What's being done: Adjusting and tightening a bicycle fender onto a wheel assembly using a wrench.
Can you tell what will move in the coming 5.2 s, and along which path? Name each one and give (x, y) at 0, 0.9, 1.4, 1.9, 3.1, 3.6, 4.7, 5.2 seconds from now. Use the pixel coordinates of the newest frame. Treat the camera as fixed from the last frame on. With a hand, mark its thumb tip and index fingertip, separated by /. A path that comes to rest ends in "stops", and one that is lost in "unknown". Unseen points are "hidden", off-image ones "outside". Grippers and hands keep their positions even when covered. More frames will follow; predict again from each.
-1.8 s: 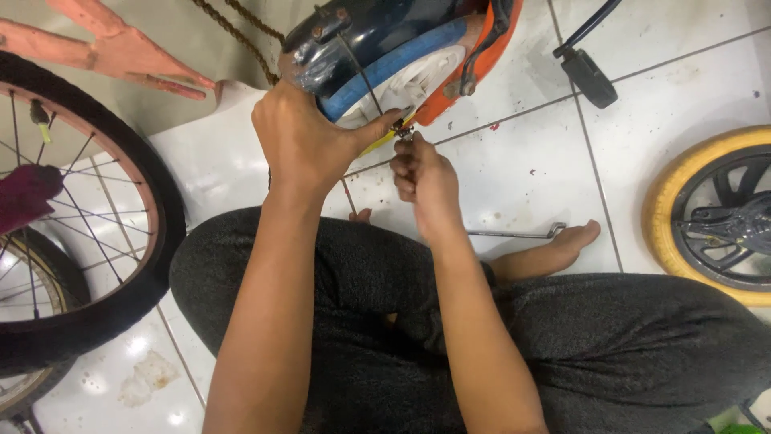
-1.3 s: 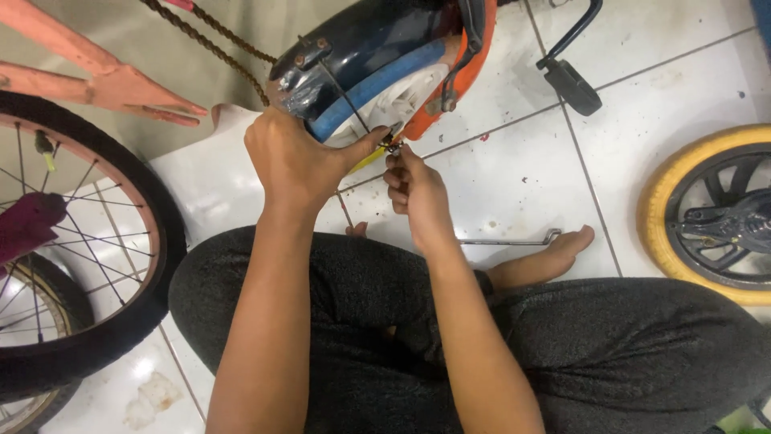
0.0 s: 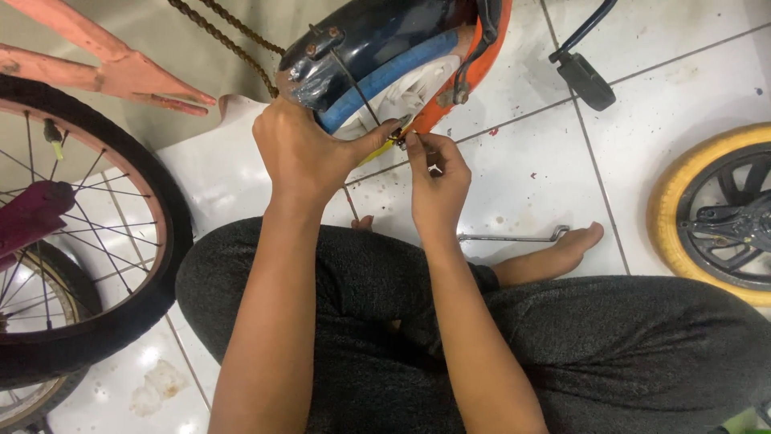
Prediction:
left hand: (393, 120)/(326, 89) (387, 119)/(325, 87) (390, 117)/(323, 78) (388, 120)/(322, 82) (388, 119)/(320, 73) (387, 118)/(328, 95) stops
right hand: (410, 133)/(411, 140) (401, 143)/(409, 151) (417, 135)/(398, 172) (404, 146)/(396, 165) (403, 153)/(408, 148) (406, 150)/(412, 148) (395, 157)/(411, 143) (400, 158)/(410, 147)

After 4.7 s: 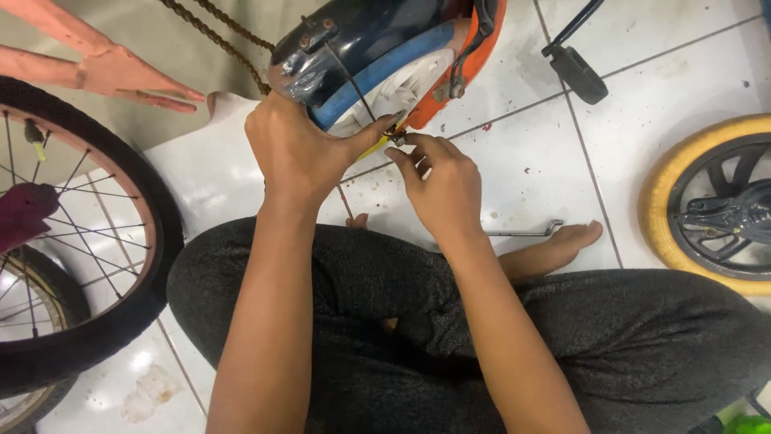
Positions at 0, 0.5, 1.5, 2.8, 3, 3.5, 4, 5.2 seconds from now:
small metal axle nut: (401, 140) (396, 139) (400, 134) (400, 140) (401, 137) (418, 133) (365, 206) (417, 145)
left hand: (385, 115)/(319, 87) (378, 117)/(323, 88) (386, 113)/(320, 99) (387, 112)/(322, 94) (389, 114)/(320, 87) (388, 119)/(327, 87) (389, 109)/(332, 119) (391, 111)/(347, 101)
right hand: (392, 156)/(407, 142) (397, 156)/(407, 146) (408, 137)/(395, 157) (401, 156)/(407, 139) (402, 151)/(402, 138) (426, 144)/(425, 126) (401, 229)/(368, 209) (408, 157)/(419, 136)

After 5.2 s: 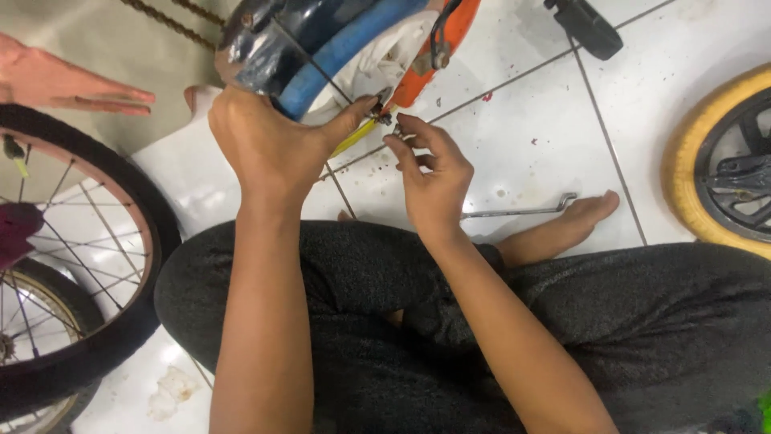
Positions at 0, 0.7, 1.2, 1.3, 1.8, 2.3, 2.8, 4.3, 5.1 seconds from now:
small metal axle nut: (398, 129) (384, 123) stops
left hand: (361, 94)/(308, 89) (363, 99)/(302, 115) (359, 97)/(303, 108) (363, 98)/(304, 106) (364, 117)/(279, 64) (359, 113)/(278, 78) (360, 113)/(280, 78) (358, 113)/(283, 70) (364, 117)/(281, 70)
right hand: (389, 143)/(399, 119) (377, 134)/(393, 129) (378, 136)/(395, 131) (378, 137)/(389, 118) (375, 135)/(383, 120) (376, 130)/(389, 121) (374, 132)/(388, 124) (383, 132)/(397, 128) (380, 134)/(394, 132)

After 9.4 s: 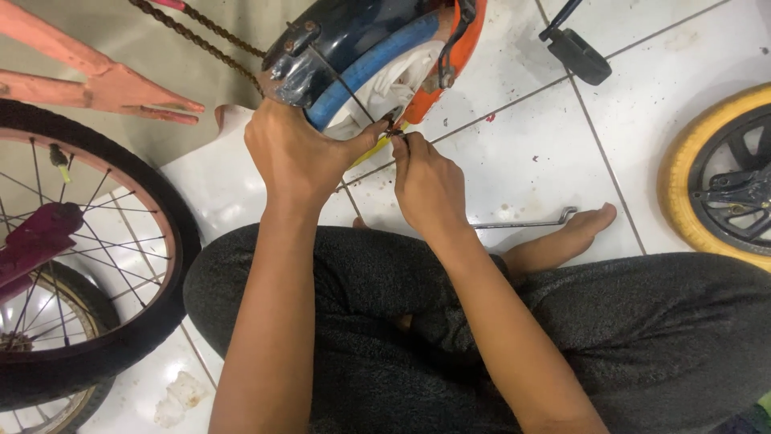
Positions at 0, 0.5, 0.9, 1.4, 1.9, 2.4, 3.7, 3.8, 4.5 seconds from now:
left hand: (380, 121)/(318, 91) (378, 120)/(310, 87) (377, 119)/(309, 83) (378, 119)/(307, 79) (379, 118)/(311, 82) (379, 120)/(311, 84) (378, 119)/(307, 83) (377, 119)/(300, 79) (375, 119)/(312, 90)
right hand: (398, 144)/(405, 154) (397, 143)/(404, 148) (409, 134)/(389, 159) (398, 148)/(410, 140) (405, 147)/(408, 138) (401, 148)/(407, 141) (407, 137)/(387, 149) (410, 135)/(385, 152) (428, 128)/(411, 165)

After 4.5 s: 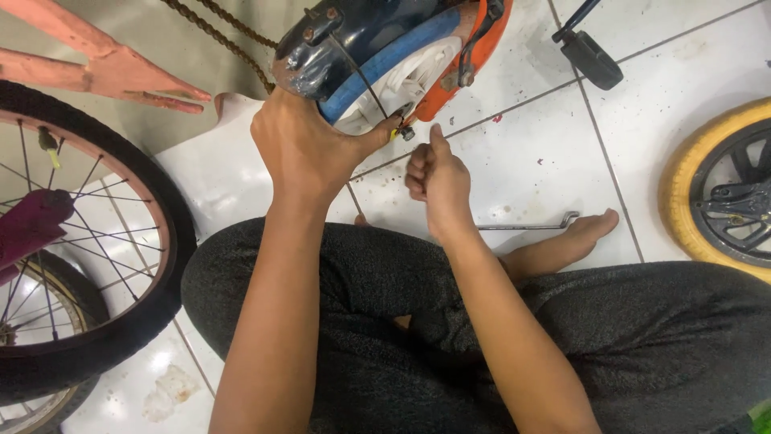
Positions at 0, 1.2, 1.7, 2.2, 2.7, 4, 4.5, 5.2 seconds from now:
left hand: (391, 117)/(330, 82) (388, 118)/(317, 74) (393, 123)/(327, 86) (394, 122)/(327, 83) (396, 120)/(322, 79) (391, 124)/(325, 78) (399, 130)/(331, 86) (396, 129)/(324, 86)
right hand: (441, 129)/(422, 165) (421, 151)/(415, 152) (407, 147)/(408, 155) (423, 139)/(392, 143) (424, 142)/(413, 136) (419, 136)/(412, 130) (415, 136)/(405, 137) (440, 163)/(439, 155)

